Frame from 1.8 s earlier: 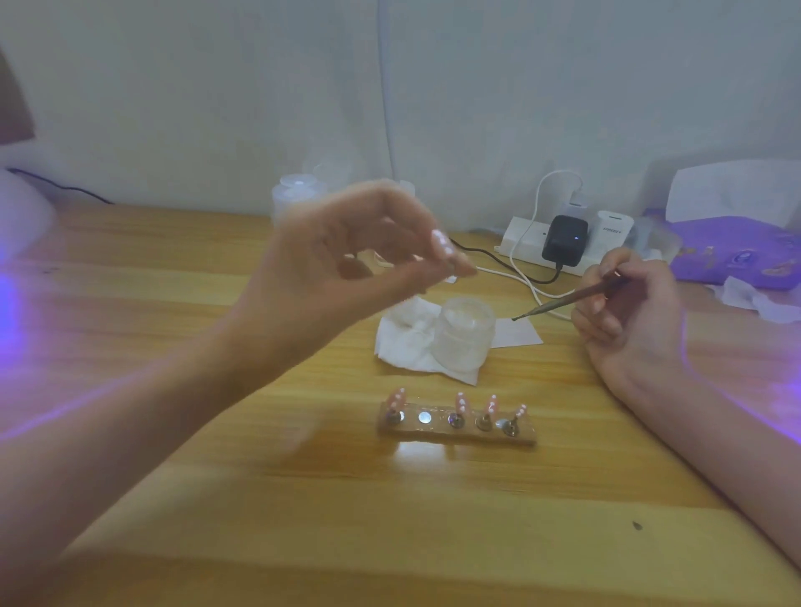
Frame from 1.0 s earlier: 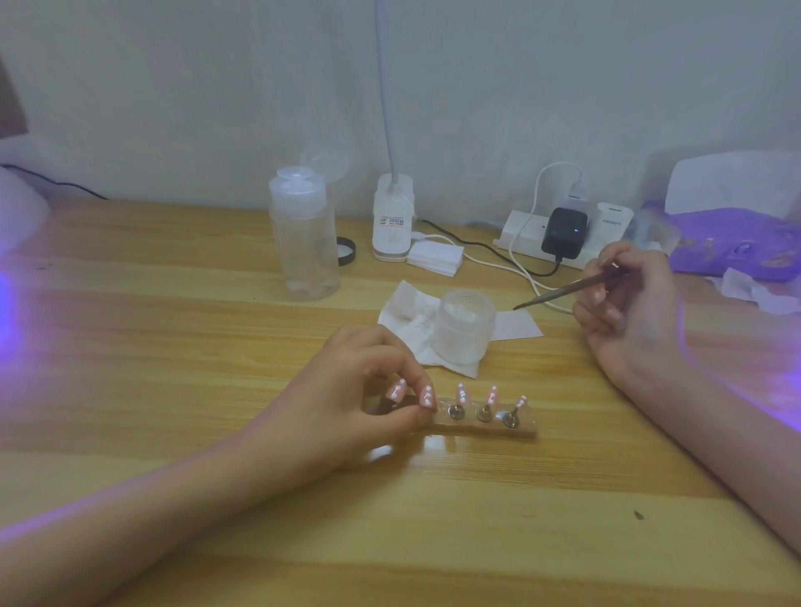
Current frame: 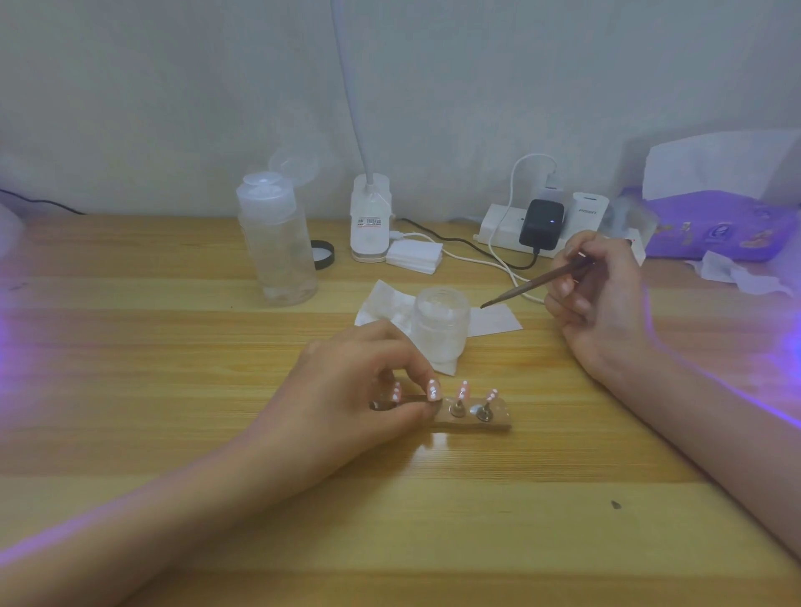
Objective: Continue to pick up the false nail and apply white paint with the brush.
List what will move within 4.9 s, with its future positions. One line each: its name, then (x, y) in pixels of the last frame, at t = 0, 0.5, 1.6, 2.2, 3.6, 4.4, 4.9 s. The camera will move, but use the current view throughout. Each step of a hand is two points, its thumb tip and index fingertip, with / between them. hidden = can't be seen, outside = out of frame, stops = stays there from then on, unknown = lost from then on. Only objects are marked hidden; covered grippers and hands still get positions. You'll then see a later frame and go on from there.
brown-handled nail brush: (539, 280) (537, 261) (518, 271) (519, 268) (516, 270) (504, 271) (514, 268)
pink polka-dot false nail on peg: (433, 392) (418, 328) (407, 289) (415, 296) stops
left hand: (442, 410)/(441, 403) (432, 330)/(431, 335) (409, 297)/(411, 294) (412, 308)/(401, 308) (408, 310)/(398, 317) stops
right hand: (574, 251)/(572, 256) (561, 226)/(560, 243) (547, 226)/(549, 261) (540, 236)/(553, 263) (535, 237)/(545, 265) (501, 243)/(514, 270) (530, 224)/(545, 253)

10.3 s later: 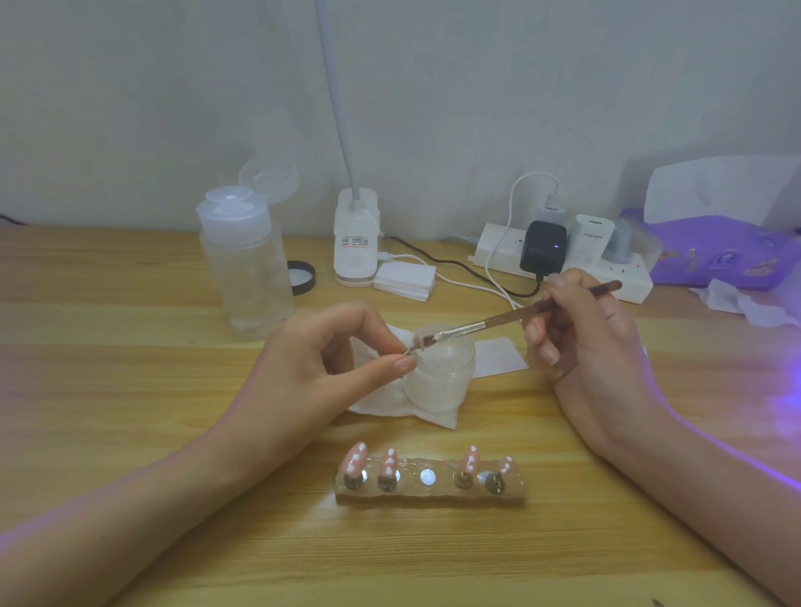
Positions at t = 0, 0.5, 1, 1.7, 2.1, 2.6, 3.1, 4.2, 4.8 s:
brown-handled nail brush: (521, 313) (519, 318) (514, 314) (523, 310) (514, 314) (521, 316) (530, 312) (589, 302) (548, 296)
right hand: (546, 274)/(554, 306) (537, 277)/(549, 308) (541, 274)/(550, 306) (549, 272)/(553, 304) (544, 271)/(550, 305) (546, 274)/(552, 308) (554, 272)/(562, 305) (607, 270)/(601, 282) (578, 265)/(577, 287)

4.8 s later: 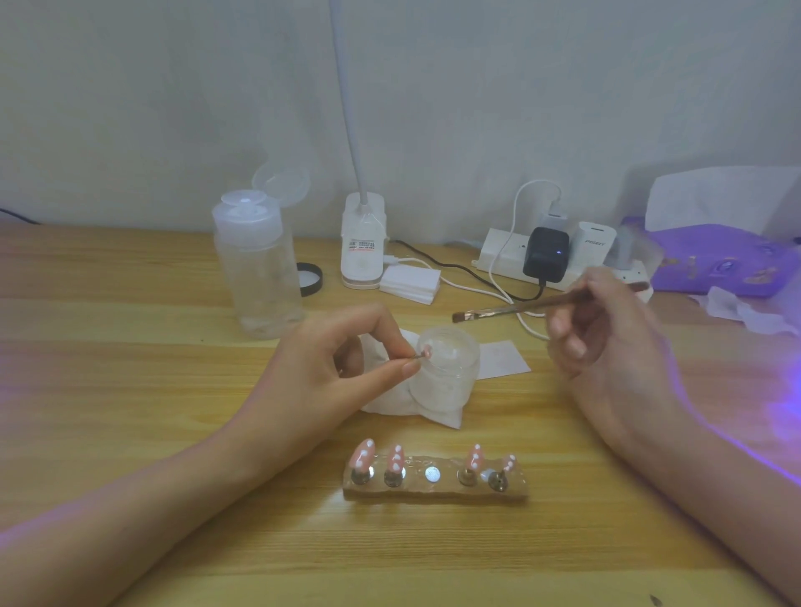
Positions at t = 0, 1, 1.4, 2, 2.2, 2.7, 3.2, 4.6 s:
brown-handled nail brush: (551, 300) (519, 321) (527, 319) (529, 322) (525, 320) (536, 317) stops
pink polka-dot false nail on peg: (425, 353) (423, 353) (423, 349) (424, 350) (423, 352) (349, 247) (460, 488) (435, 464)
pink polka-dot false nail on peg: (473, 461) (473, 461) (473, 461) (473, 461) (473, 461) (473, 461) (473, 461) (381, 251)
left hand: (421, 367)/(402, 365) (419, 363)/(400, 365) (416, 366)/(398, 370) (413, 366)/(400, 372) (416, 367)/(398, 372) (363, 257)/(354, 255) (483, 516)/(467, 491) (419, 265)/(412, 263)
right hand: (581, 271)/(579, 292) (560, 274)/(553, 312) (564, 275)/(558, 313) (562, 275)/(558, 312) (563, 271)/(559, 311) (566, 273)/(562, 304) (567, 274)/(562, 307) (542, 262)/(545, 311)

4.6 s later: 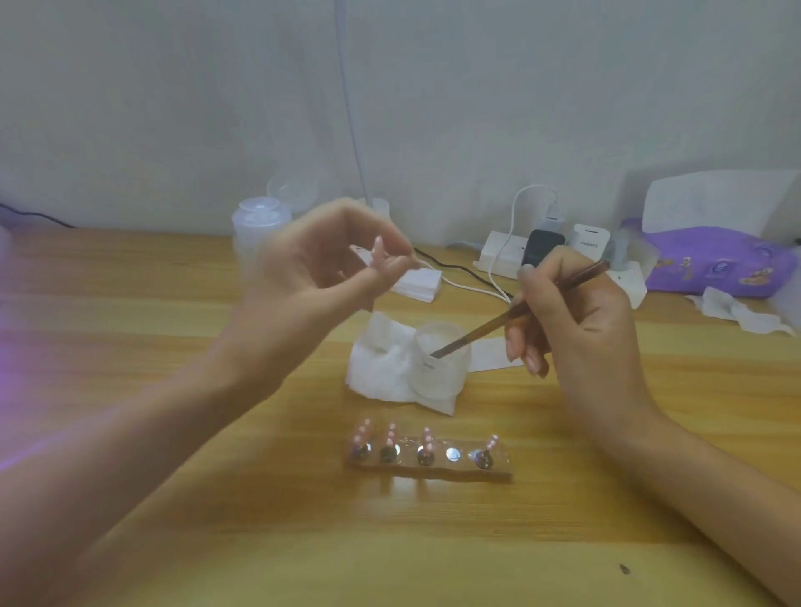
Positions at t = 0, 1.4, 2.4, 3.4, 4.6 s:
brown-handled nail brush: (519, 310) (515, 309) (515, 313) (519, 311) (588, 310)
pink polka-dot false nail on peg: (378, 252) (420, 336) stops
left hand: (411, 263)/(405, 261) (412, 345)/(399, 351) (412, 345)/(399, 350) (419, 356)/(401, 359) (417, 355)/(400, 359)
right hand: (525, 261)/(529, 306) (546, 274)/(549, 304) (540, 276)/(542, 307) (548, 276)/(547, 305) (605, 289)/(609, 286)

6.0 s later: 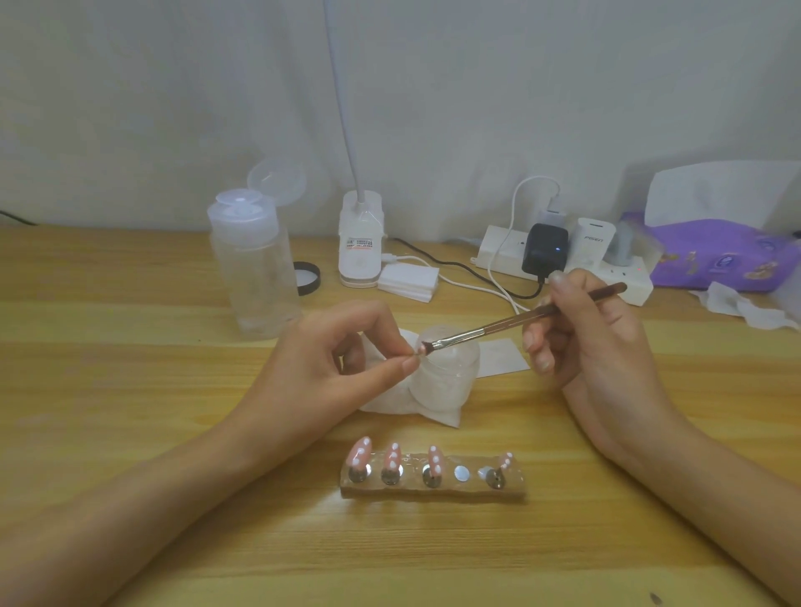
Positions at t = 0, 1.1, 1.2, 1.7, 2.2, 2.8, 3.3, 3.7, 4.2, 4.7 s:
brown-handled nail brush: (526, 317) (548, 309) (544, 310) (540, 313) (542, 312) (542, 311) (563, 302) (532, 300) (524, 305) (535, 310)
pink polka-dot false nail on peg: (421, 349) (473, 377) (517, 461) (484, 472) (469, 461) stops
small pink polka-dot false nail on peg: (504, 466) (504, 466) (504, 466) (504, 466) (504, 466) (516, 488) (382, 290) (384, 305) (400, 323) (418, 341)
left hand: (419, 364)/(399, 367) (499, 396)/(478, 387) (539, 486)/(519, 450) (478, 488)/(482, 475) (517, 488)/(492, 456) (498, 460)/(497, 480) (406, 304)/(397, 302) (396, 318)/(395, 325) (402, 337)/(402, 335) (410, 353)/(400, 354)
right hand: (557, 271)/(556, 309) (567, 270)/(567, 301) (568, 270)/(568, 301) (565, 271)/(567, 301) (567, 273)/(568, 300) (569, 272)/(568, 300) (590, 245)/(588, 291) (533, 248)/(544, 295) (529, 254)/(531, 301) (570, 262)/(557, 299)

